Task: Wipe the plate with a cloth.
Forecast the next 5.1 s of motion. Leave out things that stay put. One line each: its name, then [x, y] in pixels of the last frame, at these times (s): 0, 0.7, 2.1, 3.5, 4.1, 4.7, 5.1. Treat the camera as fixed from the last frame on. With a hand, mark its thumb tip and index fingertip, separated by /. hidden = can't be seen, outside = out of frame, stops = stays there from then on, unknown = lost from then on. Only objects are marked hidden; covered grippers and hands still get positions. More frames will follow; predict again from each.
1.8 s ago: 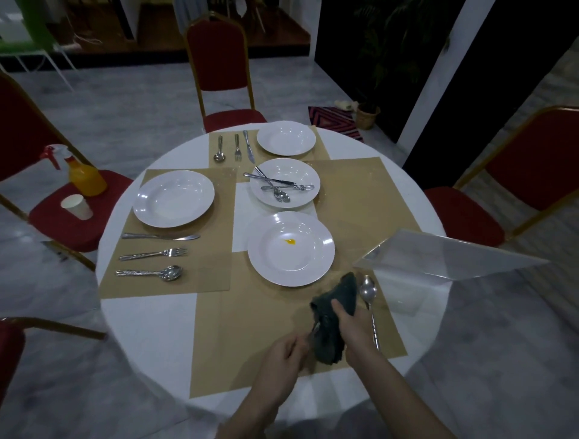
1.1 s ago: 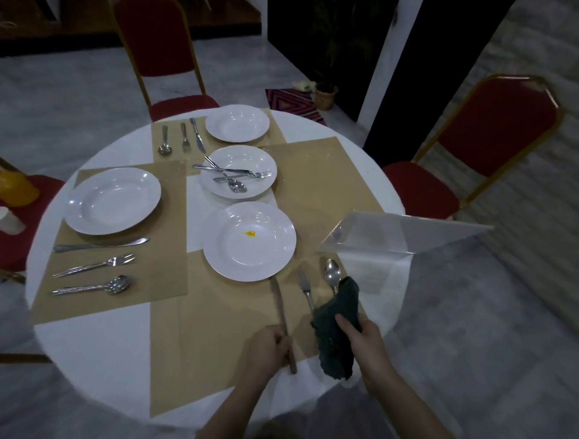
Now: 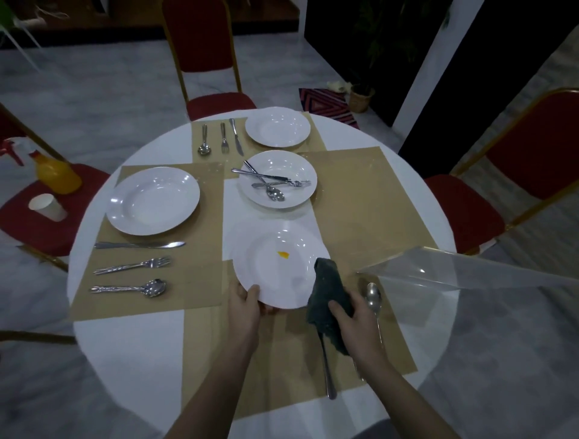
dark green cloth: [327, 303] [272, 307] [265, 345] [285, 322] [293, 304] [270, 303] [260, 373]
white deep plate: [281, 263] [273, 319] [265, 326] [299, 343] [298, 356] [278, 344] [287, 359]
left hand: [257, 287]/[255, 274] [232, 355]/[235, 342] [228, 372]/[225, 349] [260, 376]/[260, 360] [264, 393]/[259, 379] [241, 395]/[243, 381] [243, 396]/[244, 378]
right hand: [332, 300]/[332, 288] [294, 328]/[280, 310] [283, 352]/[270, 350] [289, 318]/[276, 298] [313, 319]/[308, 302] [289, 311]/[277, 293] [280, 375]/[269, 363]

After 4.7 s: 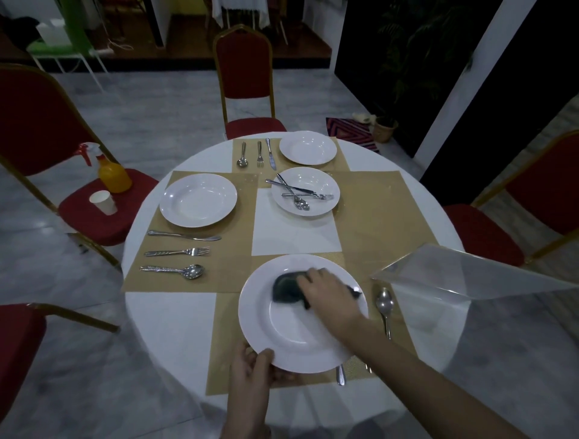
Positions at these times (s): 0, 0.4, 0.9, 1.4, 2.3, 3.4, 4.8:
dark green cloth: [294, 288] [282, 342] [330, 305] [296, 307] [334, 379] [414, 369] [485, 266]
white deep plate: [302, 313] [307, 329] [304, 325] [319, 342] [265, 323] [277, 320] [277, 320]
left hand: [268, 353]/[270, 341] [268, 357]/[270, 342] [264, 352]/[267, 346] [275, 362]/[272, 353] [235, 356]/[231, 342] [350, 353]/[352, 362] [487, 338]/[486, 333]
right hand: [310, 296]/[301, 280] [300, 345]/[290, 336] [348, 308]/[338, 290] [311, 326]/[299, 298] [330, 366]/[329, 353] [412, 367]/[410, 358] [483, 262]/[476, 260]

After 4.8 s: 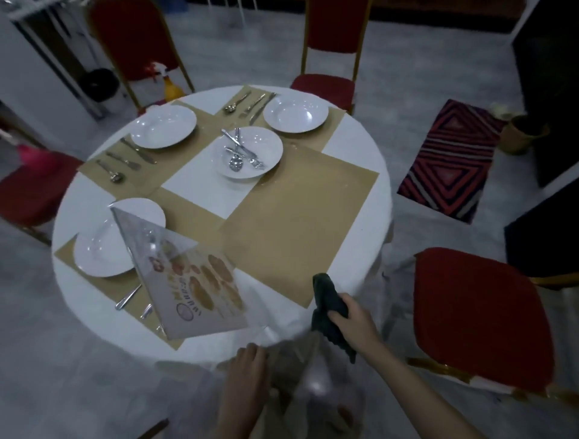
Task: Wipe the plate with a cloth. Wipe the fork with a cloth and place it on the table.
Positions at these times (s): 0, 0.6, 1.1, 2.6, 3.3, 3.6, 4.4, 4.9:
dark green cloth: [329, 315] [345, 250] [312, 198] [287, 147] [291, 158] [297, 173] [304, 146] [302, 152]
silver fork: [244, 157] [244, 157] [244, 157] [248, 163] [263, 159] [281, 166] [323, 154] [315, 159]
left hand: [269, 380]/[265, 373] [301, 257]/[300, 257] [278, 225]/[280, 225] [238, 173]/[242, 163] [268, 173]/[276, 175] [295, 182]/[305, 176] [326, 161]/[340, 160] [320, 156]/[335, 155]
right hand: [330, 309]/[327, 303] [351, 245]/[343, 241] [313, 193]/[306, 189] [283, 143]/[279, 142] [287, 150]/[283, 150] [293, 170]/[292, 171] [297, 138]/[298, 142] [293, 146]/[293, 153]

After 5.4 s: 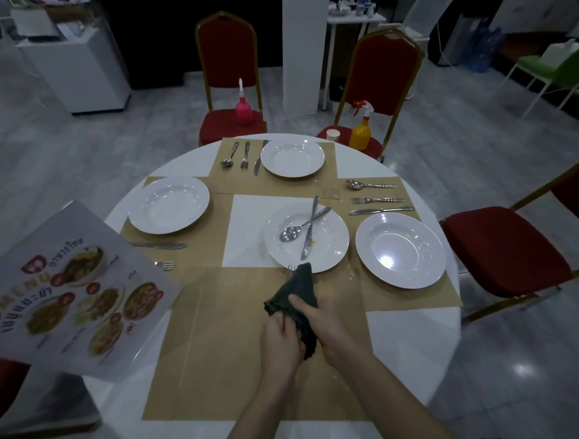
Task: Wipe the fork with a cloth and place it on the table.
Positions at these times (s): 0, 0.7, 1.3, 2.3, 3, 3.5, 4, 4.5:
dark green cloth: [295, 305] [304, 318] [292, 357] [302, 349] [316, 347] [317, 307] [324, 298] [328, 299]
silver fork: [291, 294] [304, 321] [274, 308] [292, 322] [294, 301] [304, 307] [313, 313] [317, 311]
left hand: [290, 315]/[298, 330] [265, 301]/[271, 310] [272, 295]/[273, 309] [288, 301]/[286, 316] [298, 290]/[305, 305] [311, 315]/[313, 336] [314, 317]/[314, 341] [317, 318]/[320, 344]
right hand: [290, 296]/[289, 298] [298, 302]/[298, 304] [281, 343]/[279, 344] [295, 331]/[292, 333] [306, 335]/[303, 333] [313, 292]/[308, 298] [317, 285]/[317, 290] [322, 284]/[323, 284]

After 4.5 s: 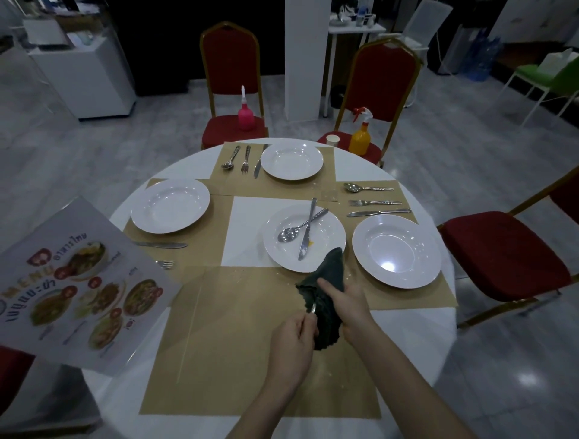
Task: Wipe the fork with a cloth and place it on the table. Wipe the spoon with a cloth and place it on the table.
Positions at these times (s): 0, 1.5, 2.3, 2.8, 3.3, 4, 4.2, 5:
dark green cloth: [323, 296] [333, 299] [334, 286] [329, 286] [332, 286] [313, 294] [323, 297] [307, 284]
silver fork: [313, 309] [319, 360] stops
silver spoon: [302, 226] [302, 226] [304, 221] [289, 227] [284, 234] [285, 289] [299, 298] [308, 282]
left hand: [311, 313]/[314, 338] [282, 278]/[277, 291] [293, 226]/[294, 229] [284, 229]/[283, 231] [288, 230]/[283, 229] [288, 287]/[291, 292] [298, 301]/[307, 308] [303, 300]/[305, 319]
right hand: [318, 281]/[319, 282] [333, 286]/[338, 282] [337, 273]/[336, 269] [332, 270]/[333, 267] [334, 270]/[336, 267] [317, 282]/[310, 285] [324, 286]/[317, 289] [305, 276]/[304, 277]

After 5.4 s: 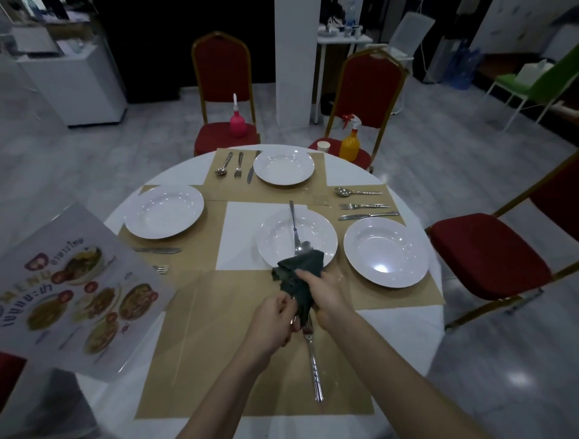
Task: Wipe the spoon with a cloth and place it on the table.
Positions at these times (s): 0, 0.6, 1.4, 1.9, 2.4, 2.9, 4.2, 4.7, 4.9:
dark green cloth: [299, 280] [307, 265] [322, 269] [327, 265] [302, 278] [305, 304] [390, 348] [377, 358] [361, 346]
silver spoon: [299, 280] [299, 284] [310, 290] [315, 288] [303, 269] [298, 285] [327, 329] [343, 351] [338, 346]
left hand: [292, 300]/[294, 314] [292, 305]/[298, 318] [302, 305]/[306, 320] [308, 308]/[312, 321] [293, 293]/[296, 309] [295, 272]/[302, 283] [325, 323]/[324, 335] [339, 346]/[334, 349] [318, 322]/[318, 327]
right hand: [293, 271]/[295, 274] [305, 255]/[306, 257] [318, 258]/[320, 258] [324, 253]/[327, 253] [298, 266]/[295, 267] [293, 286]/[290, 284] [384, 330]/[382, 334] [372, 344]/[374, 337] [356, 335]/[355, 331]

